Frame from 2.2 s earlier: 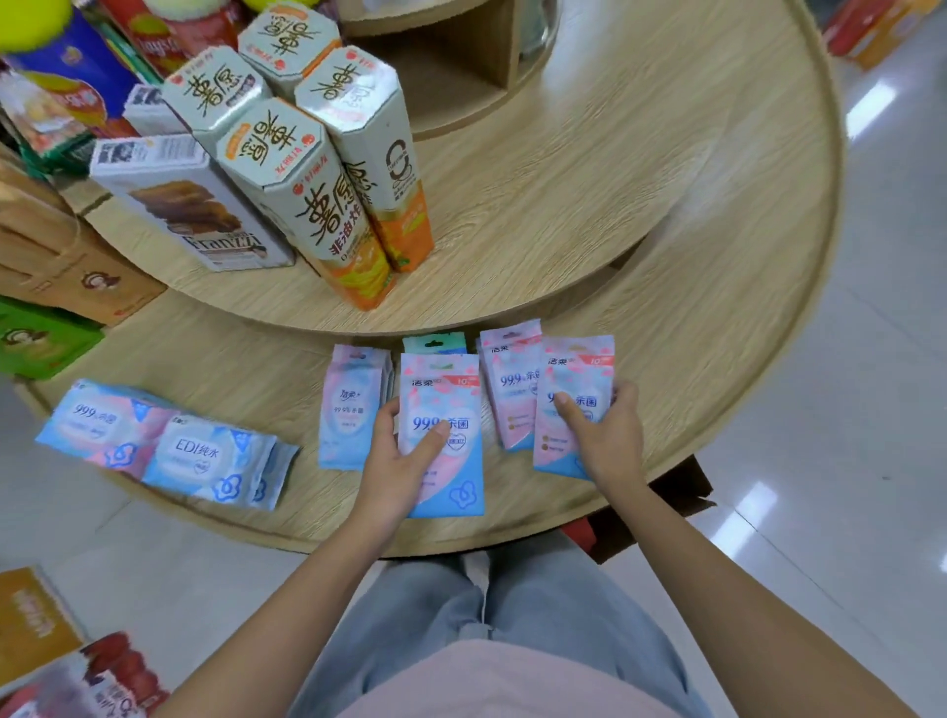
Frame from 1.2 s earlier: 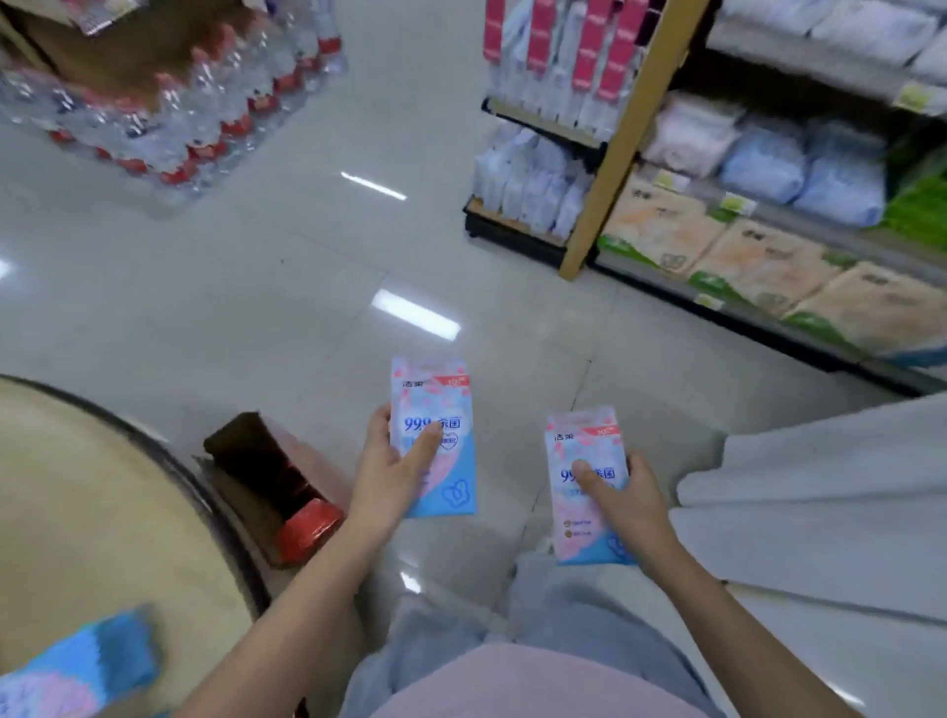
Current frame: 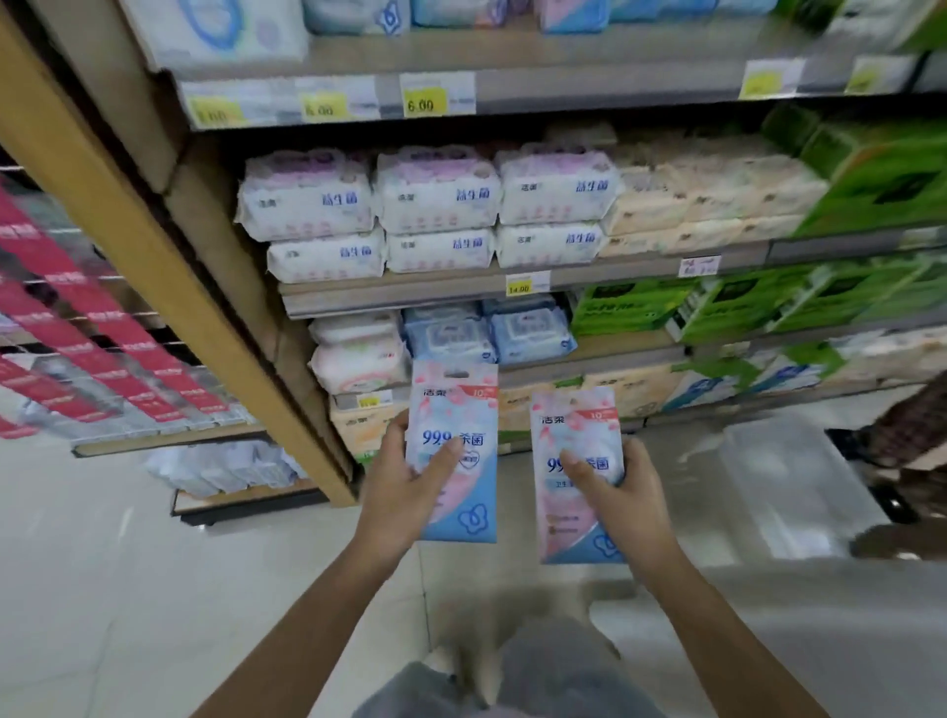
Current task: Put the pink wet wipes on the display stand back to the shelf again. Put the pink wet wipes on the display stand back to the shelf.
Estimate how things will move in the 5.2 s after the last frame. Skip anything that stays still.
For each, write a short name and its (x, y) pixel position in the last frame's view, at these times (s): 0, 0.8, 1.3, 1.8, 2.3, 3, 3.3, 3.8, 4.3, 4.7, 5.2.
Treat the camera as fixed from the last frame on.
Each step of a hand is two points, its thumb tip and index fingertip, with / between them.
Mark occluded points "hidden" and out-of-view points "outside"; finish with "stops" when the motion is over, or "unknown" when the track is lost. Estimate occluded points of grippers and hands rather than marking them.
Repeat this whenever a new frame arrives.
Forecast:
pink and blue wet wipes pack: (454, 450) (593, 20) outside outside outside stops
pink and blue wet wipes pack: (579, 474) outside outside hidden hidden hidden hidden hidden hidden hidden hidden
left hand: (456, 440)/(441, 420) (609, 3)/(566, 2) outside (595, 5)/outside outside (457, 401)/(460, 396) (488, 703)/(479, 688) outside outside unknown
right hand: (566, 456)/(588, 452) outside outside outside outside (514, 361)/(517, 370) (482, 498)/(493, 501) outside outside unknown

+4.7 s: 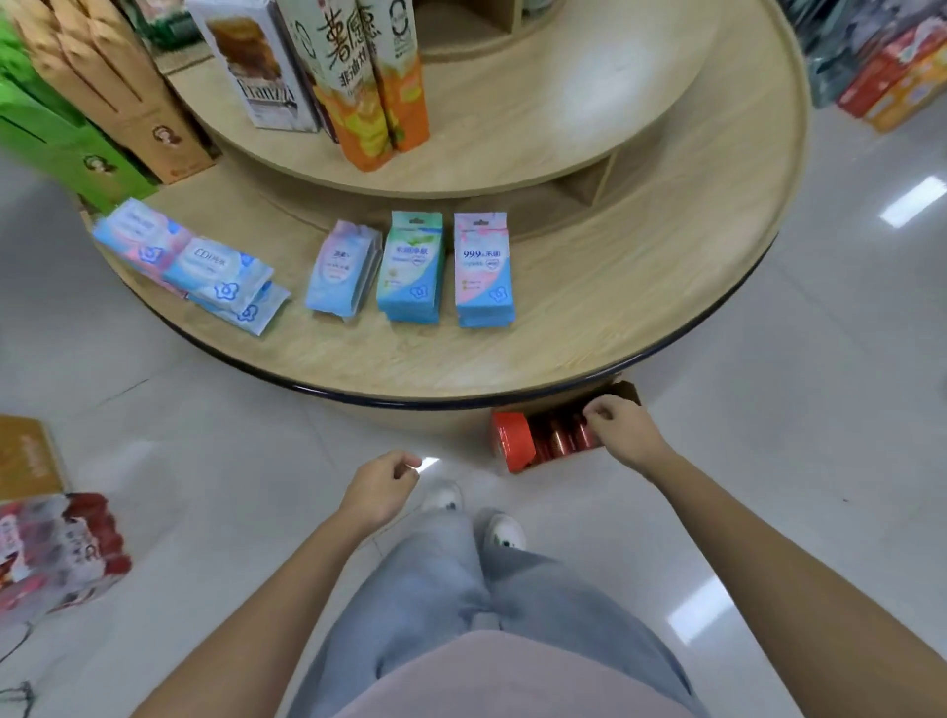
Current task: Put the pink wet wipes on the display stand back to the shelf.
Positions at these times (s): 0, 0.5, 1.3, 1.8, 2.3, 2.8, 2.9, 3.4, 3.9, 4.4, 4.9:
pink and blue wet wipes pack: (482, 261) (481, 257) (431, 252) (449, 269) (554, 403) (613, 649) outside outside hidden hidden hidden
pink and blue wet wipes pack: hidden hidden (485, 268) (523, 283) (627, 496) outside outside outside hidden hidden hidden
left hand: (414, 464)/(420, 460) (478, 261)/(461, 259) (432, 241)/(418, 247) (449, 256)/(446, 259) (569, 399)/(551, 393) (627, 680)/(625, 650) outside outside unknown
right hand: (588, 406)/(578, 410) (507, 281)/(504, 268) (466, 250)/(494, 277) (517, 287)/(543, 287) (623, 482)/(644, 498) outside outside outside unknown

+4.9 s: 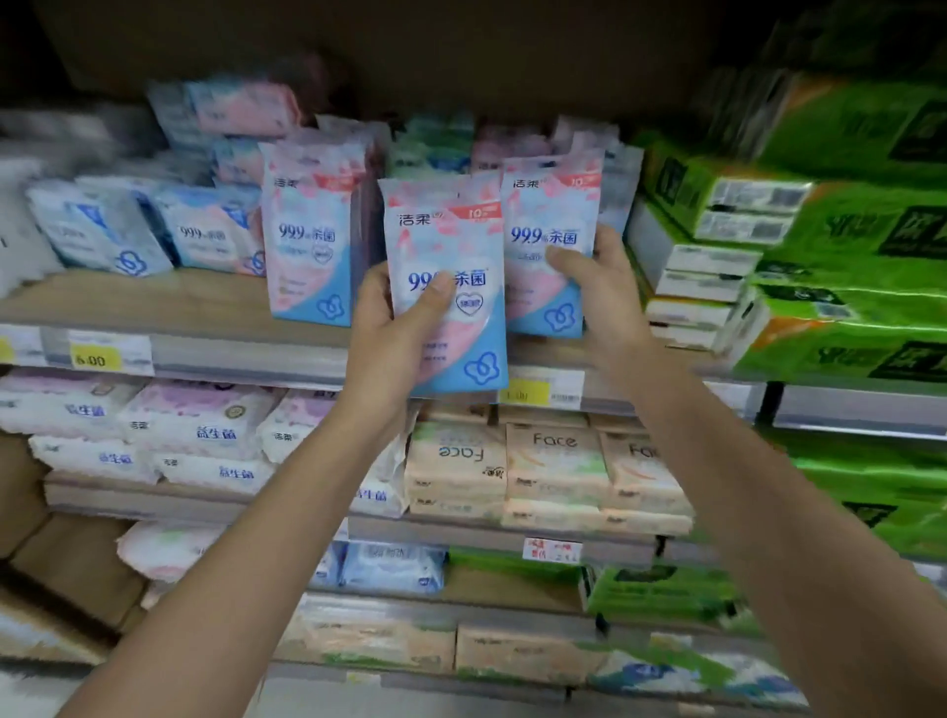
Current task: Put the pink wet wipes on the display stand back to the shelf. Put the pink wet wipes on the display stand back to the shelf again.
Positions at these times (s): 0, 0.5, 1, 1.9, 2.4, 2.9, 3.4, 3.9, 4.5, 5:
pink and blue wet wipes pack: (445, 286) (484, 227) (511, 236) (490, 222) hidden hidden hidden hidden hidden hidden
left hand: (444, 280)/(432, 267) (481, 234)/(470, 212) (498, 255)/(477, 234) (429, 312)/(434, 316) outside outside unknown
right hand: (542, 253)/(557, 233) (527, 237)/(522, 227) (496, 268)/(513, 239) (477, 321)/(465, 310) (413, 702)/(412, 706) outside outside outside unknown

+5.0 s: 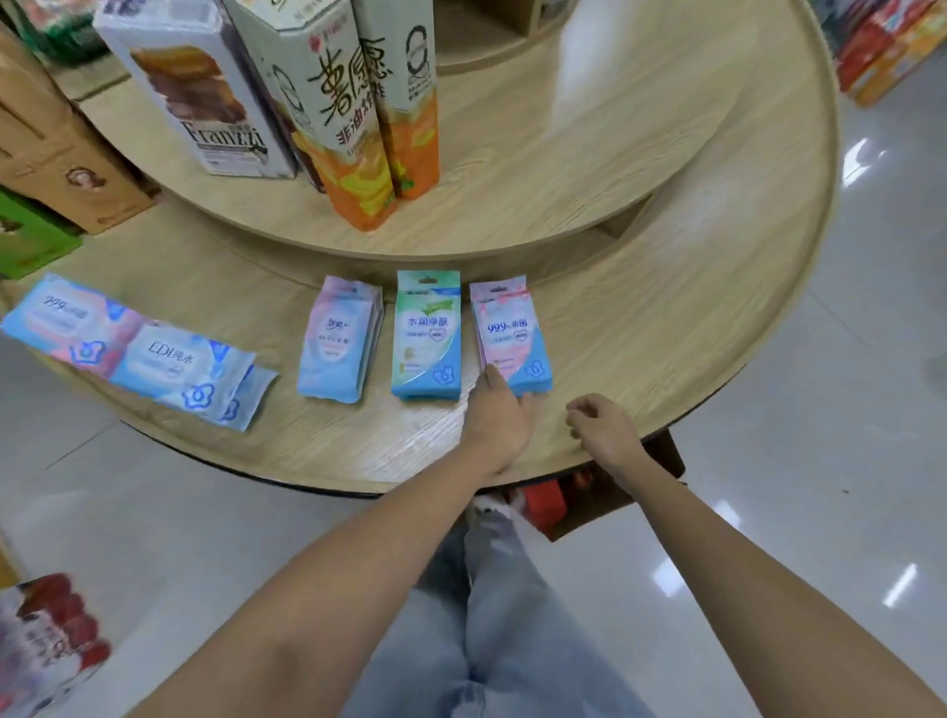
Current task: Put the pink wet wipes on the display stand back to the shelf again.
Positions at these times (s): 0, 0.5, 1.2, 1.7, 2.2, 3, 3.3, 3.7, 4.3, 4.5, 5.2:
pink and blue wet wipes pack: (511, 333) (517, 344) (497, 450) (504, 440) (610, 607) outside outside hidden hidden hidden hidden
pink and blue wet wipes pack: hidden hidden (516, 344) (594, 398) outside outside hidden hidden hidden hidden hidden
left hand: (524, 393)/(491, 369) (528, 357)/(491, 356) (505, 461)/(481, 446) (510, 453)/(492, 426) (614, 648)/(616, 595) outside outside unknown
right hand: (571, 415)/(564, 410) (554, 341)/(553, 345) (493, 362)/(537, 348) (574, 413)/(588, 395) outside outside unknown

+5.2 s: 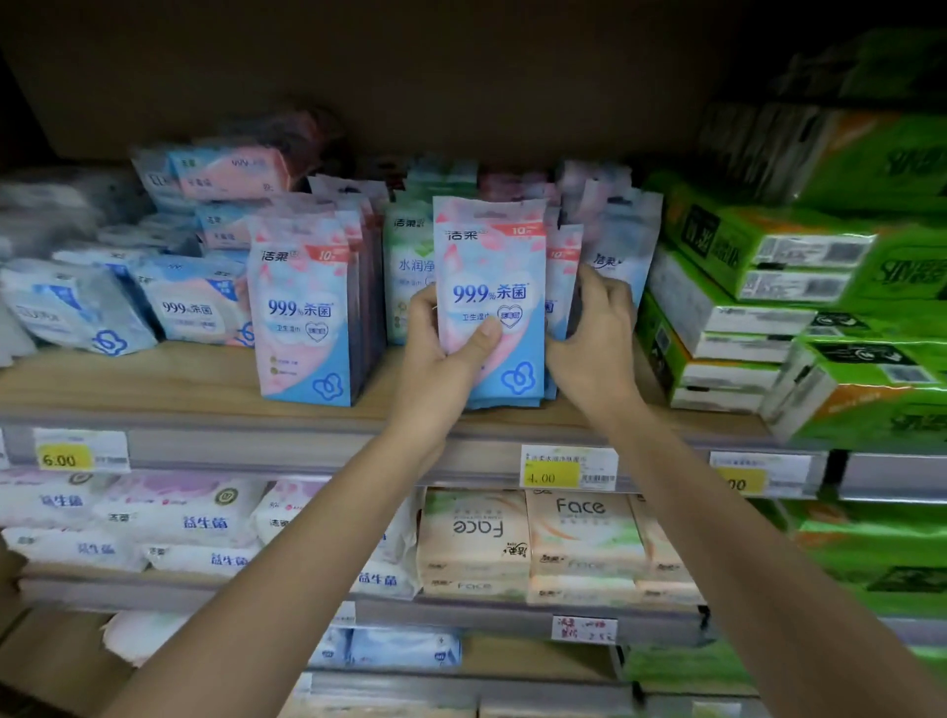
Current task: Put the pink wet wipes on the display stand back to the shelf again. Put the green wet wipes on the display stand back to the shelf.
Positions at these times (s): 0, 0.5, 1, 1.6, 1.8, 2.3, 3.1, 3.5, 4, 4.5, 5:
pink and blue wet wipes pack: (491, 299) (517, 314) (509, 329) stops
left hand: (500, 322)/(468, 299) (520, 341)/(490, 274) (477, 331)/(459, 284) outside outside unknown
right hand: (524, 320)/(555, 277) (506, 333)/(527, 293) (539, 310)/(563, 289) outside outside outside unknown

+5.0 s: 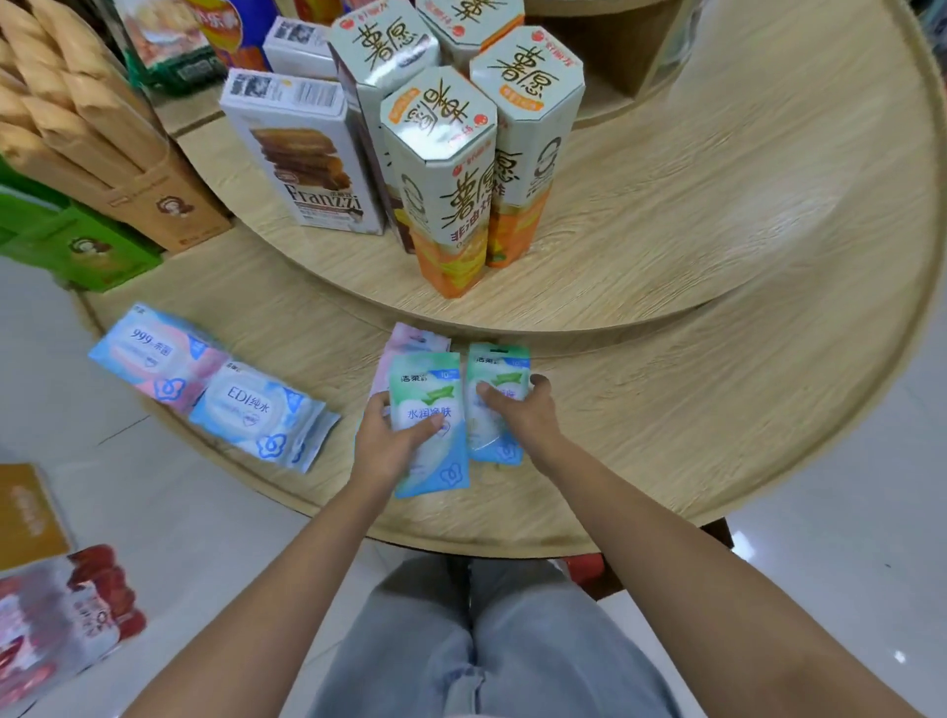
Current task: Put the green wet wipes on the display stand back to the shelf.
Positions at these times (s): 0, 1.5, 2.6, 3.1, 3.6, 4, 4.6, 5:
green and blue wet wipes pack: (429, 423) outside hidden hidden hidden hidden hidden hidden
green and blue wet wipes pack: (499, 401) outside hidden hidden hidden hidden hidden hidden
left hand: (449, 422)/(410, 404) outside unknown
right hand: (470, 381)/(521, 385) outside unknown

